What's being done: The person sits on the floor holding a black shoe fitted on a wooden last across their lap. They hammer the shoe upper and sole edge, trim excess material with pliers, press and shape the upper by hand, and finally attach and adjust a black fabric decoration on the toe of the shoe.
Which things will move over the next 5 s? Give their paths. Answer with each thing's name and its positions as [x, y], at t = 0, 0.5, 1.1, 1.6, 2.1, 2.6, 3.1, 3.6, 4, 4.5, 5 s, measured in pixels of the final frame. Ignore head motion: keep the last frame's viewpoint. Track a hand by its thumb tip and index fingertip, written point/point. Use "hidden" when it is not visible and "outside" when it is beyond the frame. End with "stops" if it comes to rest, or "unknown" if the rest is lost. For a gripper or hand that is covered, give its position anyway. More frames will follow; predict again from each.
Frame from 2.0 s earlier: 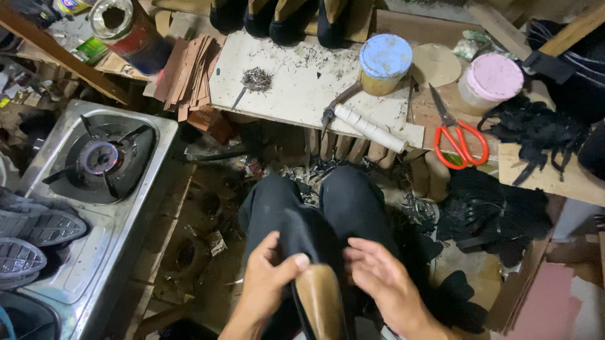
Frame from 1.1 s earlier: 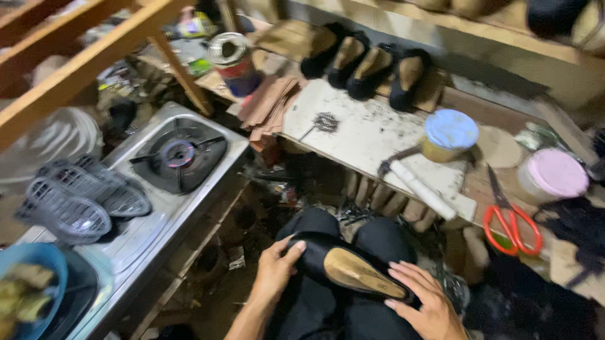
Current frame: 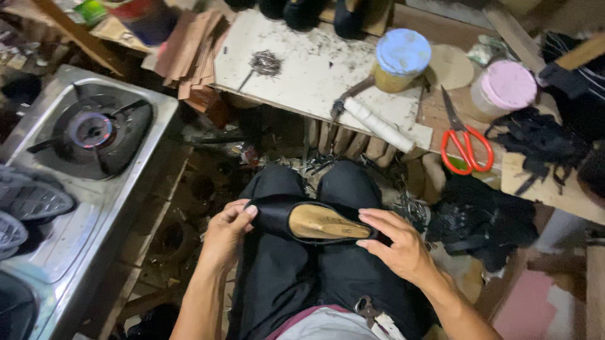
black shoe on wooden last: [310, 220] [313, 219] [310, 225] [315, 247] [318, 251] [321, 253] [321, 255] [319, 245] [322, 231] [325, 230] [311, 263]
left hand: [254, 209]/[253, 213] [252, 206]/[249, 208] [246, 209]/[245, 215] [236, 246]/[236, 249] [241, 248]/[243, 252] [248, 248]/[248, 252] [245, 247]/[247, 251] [240, 248]/[241, 251] [259, 242]/[259, 245] [284, 263]/[279, 261] [305, 235]/[307, 212]
right hand: [365, 245]/[366, 217] [367, 245]/[372, 222] [363, 253]/[366, 228] [387, 265]/[383, 235] [392, 271]/[387, 243] [396, 276]/[395, 241] [397, 281]/[388, 245] [399, 266]/[390, 236] [343, 264]/[349, 249] [328, 259]/[334, 241] [317, 244]/[315, 230]

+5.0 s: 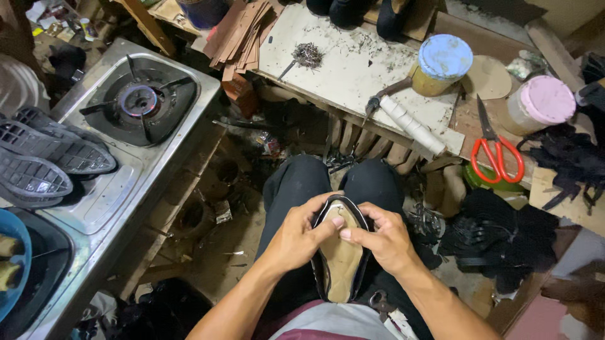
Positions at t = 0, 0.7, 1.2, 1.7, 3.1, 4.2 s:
black shoe on wooden last: [339, 250] [337, 243] [354, 267] [373, 283] [345, 272] [325, 226]
pliers with white-wrapped handles: [393, 316] [400, 295] [392, 267] [419, 273] [375, 262] hidden
left hand: [338, 222]/[340, 201] [336, 207]/[338, 196] [354, 237]/[358, 216] [368, 268]/[376, 241] [348, 234]/[351, 231] [310, 199]/[312, 188]
right hand: [346, 233]/[343, 221] [399, 300]/[402, 278] [393, 287]/[380, 282] [416, 282]/[422, 296] [373, 273]/[385, 278] [310, 71]/[309, 65]

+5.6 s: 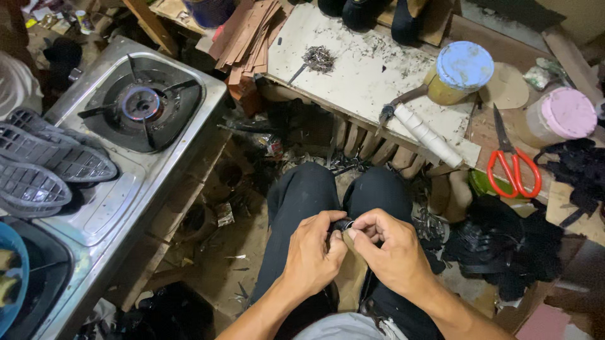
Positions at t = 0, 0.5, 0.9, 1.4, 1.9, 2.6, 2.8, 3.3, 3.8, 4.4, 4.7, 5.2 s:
black shoe on wooden last: [351, 269] [347, 272] [349, 269] [348, 265] [350, 266] [352, 269] [352, 269] [351, 268] [346, 266] [323, 214] [361, 214] [347, 225]
hammer with white-wrapped handle: [419, 130] [419, 130] [419, 130] [410, 126] [392, 264] [393, 264] [436, 288] [416, 290] [429, 150] [440, 146] stops
left hand: [338, 234]/[341, 216] [338, 235]/[340, 214] [343, 235]/[340, 227] [343, 232]/[338, 229] [344, 227]/[340, 222] [346, 228]/[341, 223] [346, 238]/[337, 218] [344, 242]/[337, 216] [339, 240]/[331, 208] [281, 186]/[270, 157] [291, 209]/[316, 188] [310, 215]/[319, 203]
right hand: [353, 234]/[358, 228] [350, 233]/[353, 226] [349, 229]/[353, 225] [409, 135]/[413, 108] [393, 283]/[396, 269] [395, 289]/[397, 275] [435, 298]/[430, 269] [399, 295]/[396, 275] [423, 160]/[428, 133] [394, 249]/[371, 216] [383, 262]/[434, 211] [374, 265]/[391, 228]

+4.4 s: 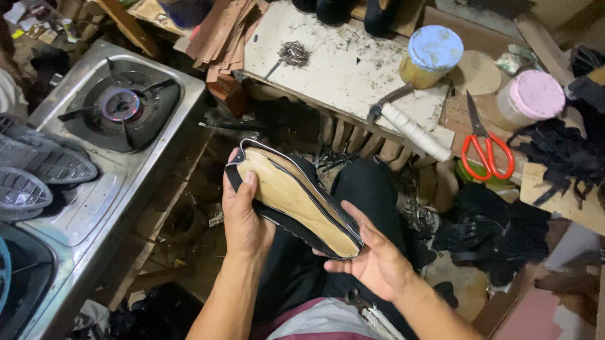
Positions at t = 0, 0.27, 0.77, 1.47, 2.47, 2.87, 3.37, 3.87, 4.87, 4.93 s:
black shoe on wooden last: [295, 200] [332, 198] [319, 210] [324, 263] [332, 225] [332, 221] [324, 217] [341, 276] [350, 284] [353, 285]
left hand: [250, 174]/[240, 146] [262, 196]/[288, 176] [286, 203]/[295, 192] [302, 250]/[316, 221] [304, 198]/[313, 196] [307, 201]/[309, 193] [299, 203]/[300, 195] [326, 268]/[330, 229] [316, 256]/[332, 250] [316, 254]/[350, 253]
right hand: [365, 230]/[346, 201] [355, 244]/[401, 191] [343, 245]/[357, 208] [362, 251]/[353, 237] [367, 258]/[375, 219] [351, 273]/[372, 235] [348, 271]/[368, 236] [374, 247]/[372, 237] [384, 264]/[376, 260] [386, 263]/[377, 260]

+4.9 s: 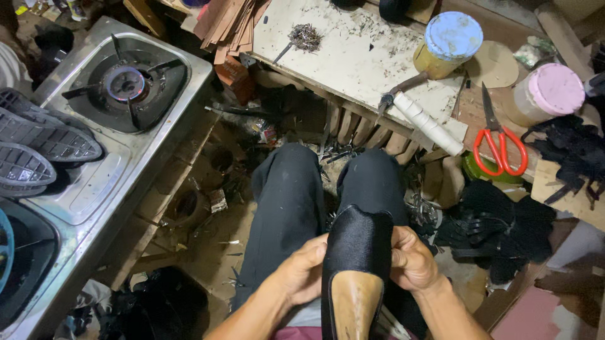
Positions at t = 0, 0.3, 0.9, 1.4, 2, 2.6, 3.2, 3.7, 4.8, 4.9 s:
black shoe on wooden last: [356, 276] [355, 277] [340, 193] [340, 212] [328, 208] [336, 211] [344, 210] [323, 210] [339, 188] [341, 189]
pliers with white-wrapped handles: [389, 324] [381, 314] [372, 304] [405, 233] [394, 202] [435, 206] [417, 223] [420, 236] [333, 247] [334, 253]
left hand: [321, 244]/[354, 244] [317, 244]/[389, 271] [366, 217]/[356, 187] [368, 234]/[367, 209] [365, 226]/[362, 204] [368, 230]/[365, 206] [370, 228]/[366, 212] [393, 222]/[382, 202] [301, 234]/[306, 211] [303, 236]/[306, 214]
right hand: [391, 256]/[382, 252] [389, 256]/[378, 255] [380, 323]/[384, 296] [403, 250]/[396, 246] [383, 211]/[382, 209] [413, 217]/[408, 210] [396, 225]/[388, 230] [407, 234]/[398, 244] [341, 258]/[331, 229] [342, 262]/[334, 231]

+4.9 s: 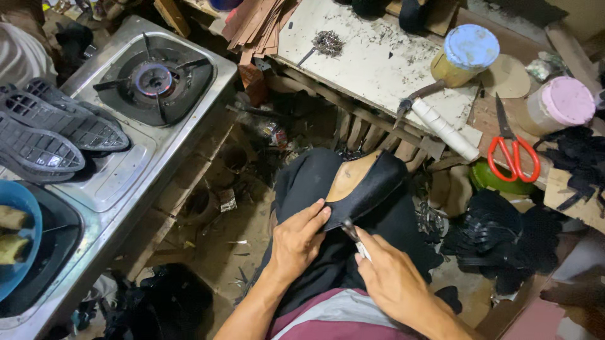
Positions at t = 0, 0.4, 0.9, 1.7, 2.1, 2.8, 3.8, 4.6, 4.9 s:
black shoe on wooden last: [359, 189] [350, 180] [357, 177] [354, 177] [359, 183] [344, 192] [333, 216] [153, 56] [193, 95]
pliers with white-wrapped handles: [359, 246] [340, 218] [346, 222] [351, 231] [336, 251] [392, 196] [376, 181] [172, 37] [236, 63]
left hand: [320, 234]/[325, 212] [313, 208]/[312, 186] [328, 197]/[327, 181] [319, 215]/[320, 175] [316, 228]/[328, 191] [304, 221]/[317, 188] [264, 224]/[267, 199] [289, 210]/[281, 194] [211, 176]/[208, 157]
right hand: [361, 259]/[353, 229] [340, 225]/[341, 205] [354, 232]/[351, 215] [344, 232]/[349, 232] [337, 257]/[328, 256] [395, 205]/[377, 186] [374, 198]/[361, 179] [184, 53]/[158, 12] [223, 83]/[228, 47]

